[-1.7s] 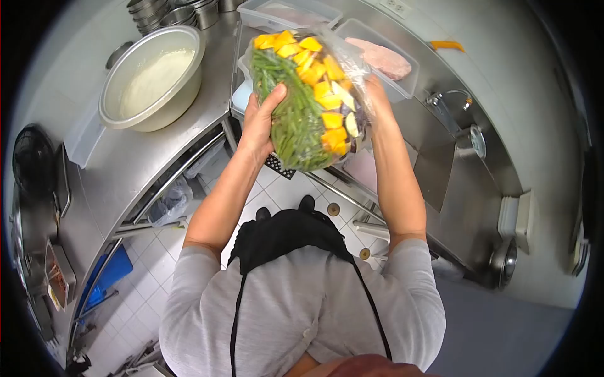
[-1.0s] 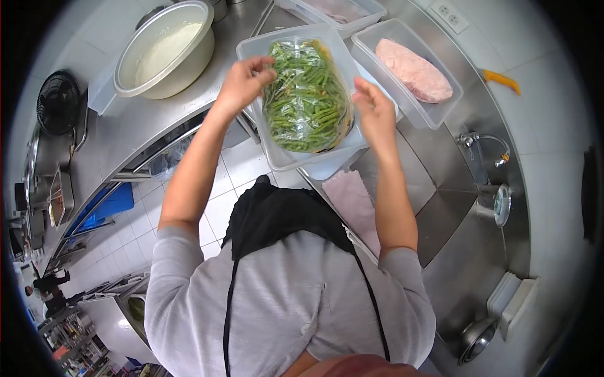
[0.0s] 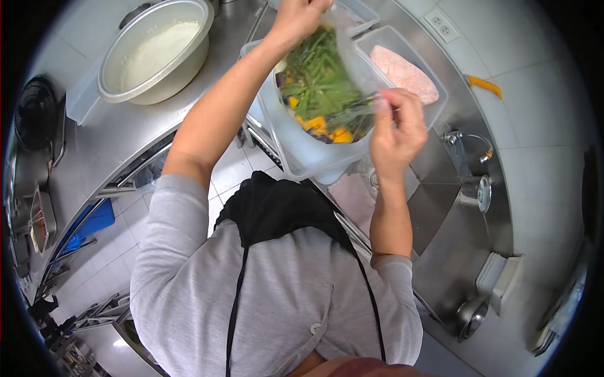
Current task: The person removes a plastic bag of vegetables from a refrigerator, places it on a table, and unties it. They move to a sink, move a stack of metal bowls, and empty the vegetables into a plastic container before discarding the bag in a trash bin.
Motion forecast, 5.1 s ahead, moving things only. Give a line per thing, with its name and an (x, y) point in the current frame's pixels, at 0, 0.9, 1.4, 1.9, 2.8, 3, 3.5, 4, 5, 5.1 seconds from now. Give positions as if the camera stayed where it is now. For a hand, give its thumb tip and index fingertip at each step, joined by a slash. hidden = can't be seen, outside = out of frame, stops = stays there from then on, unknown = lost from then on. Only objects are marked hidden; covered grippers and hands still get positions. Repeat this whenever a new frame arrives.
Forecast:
clear zip-top vegetable bag: (327, 80) (333, 69) (348, 67) (344, 68) (349, 76) (351, 77) (341, 68) (335, 76) (340, 66) (343, 64)
chopped mixed vegetables: (321, 90) (313, 94) (326, 94) (327, 97) (316, 98) (317, 97) (312, 101) (315, 120) (314, 113) (316, 111)
left hand: outside/(323, 2) (331, 29)/(330, 30) (341, 6)/(340, 1) outside (346, 3)/(352, 12) outside (319, 8)/(321, 7) (339, 61)/(339, 57) (327, 117)/(280, 56) (328, 114)/(281, 54)
right hand: (381, 101)/(382, 95) (350, 86)/(358, 80) (406, 82)/(408, 81) (413, 84)/(415, 92) (387, 74)/(384, 83) (401, 69)/(394, 76) (357, 115)/(377, 73) (311, 71)/(318, 58) (357, 42)/(351, 36) (360, 44)/(353, 39)

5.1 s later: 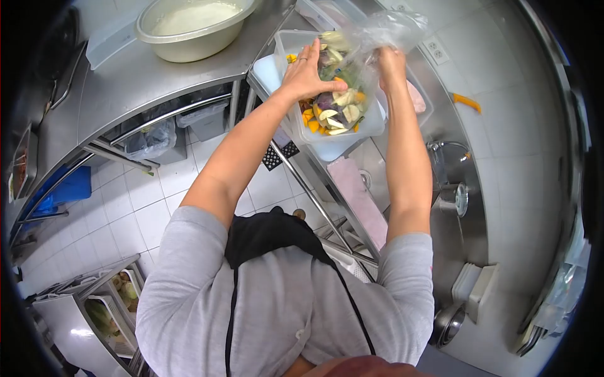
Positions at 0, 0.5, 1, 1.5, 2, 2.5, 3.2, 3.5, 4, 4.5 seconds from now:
clear zip-top vegetable bag: (363, 55) (368, 54) (362, 54) (369, 61) (384, 73) (365, 60) (362, 52) (349, 50) (383, 92) (274, 128)
left hand: (344, 90)/(313, 41) (345, 88)/(312, 43) (353, 96)/(326, 42) (359, 51)/(359, 36) (360, 86)/(374, 51) (353, 66)/(351, 50) (348, 35)/(350, 34) (343, 32)/(339, 31) (373, 117)/(378, 94) (262, 159)/(262, 127)
right hand: (377, 44)/(372, 40) (391, 42)/(384, 40) (369, 45)/(370, 44) (350, 99)/(357, 95) (370, 64)/(368, 64) (349, 98)/(358, 92) (377, 89)/(376, 86) (384, 92)/(380, 87) (388, 97)/(392, 86) (274, 132)/(266, 113)

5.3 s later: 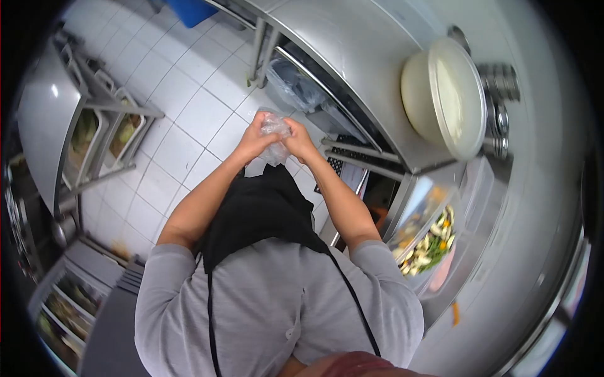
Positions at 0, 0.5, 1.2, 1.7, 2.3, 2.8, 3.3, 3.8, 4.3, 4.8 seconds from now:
clear zip-top vegetable bag: (274, 137) (298, 95) (280, 92) (279, 114) (284, 94) (219, 128) (194, 124) (189, 134) hidden hidden
gray trash bin with clear liner: (294, 88) (294, 88) (274, 101) (268, 109) (285, 101) (223, 139) (196, 136) (196, 132) (209, 136) (213, 139)
crumpled clear plastic bag: hidden hidden (268, 62) (268, 62) (268, 62) (268, 62) (265, 67) (276, 91) (218, 163) (205, 149)
left hand: (279, 137)/(276, 118) (275, 106)/(269, 101) (259, 120)/(245, 116) (245, 137)/(234, 136) (266, 126)/(254, 126) (184, 167)/(175, 163) (168, 175)/(162, 174) (171, 170)/(163, 170) (184, 170)/(177, 170) (189, 171)/(182, 169)
right hand: (281, 139)/(276, 126) (307, 99)/(305, 96) (274, 114)/(280, 100) (275, 117)/(276, 115) (285, 116)/(286, 112) (287, 85)/(290, 79) (275, 75)/(278, 63) (288, 116)/(288, 107) (222, 150)/(221, 144) (213, 148)/(214, 137)

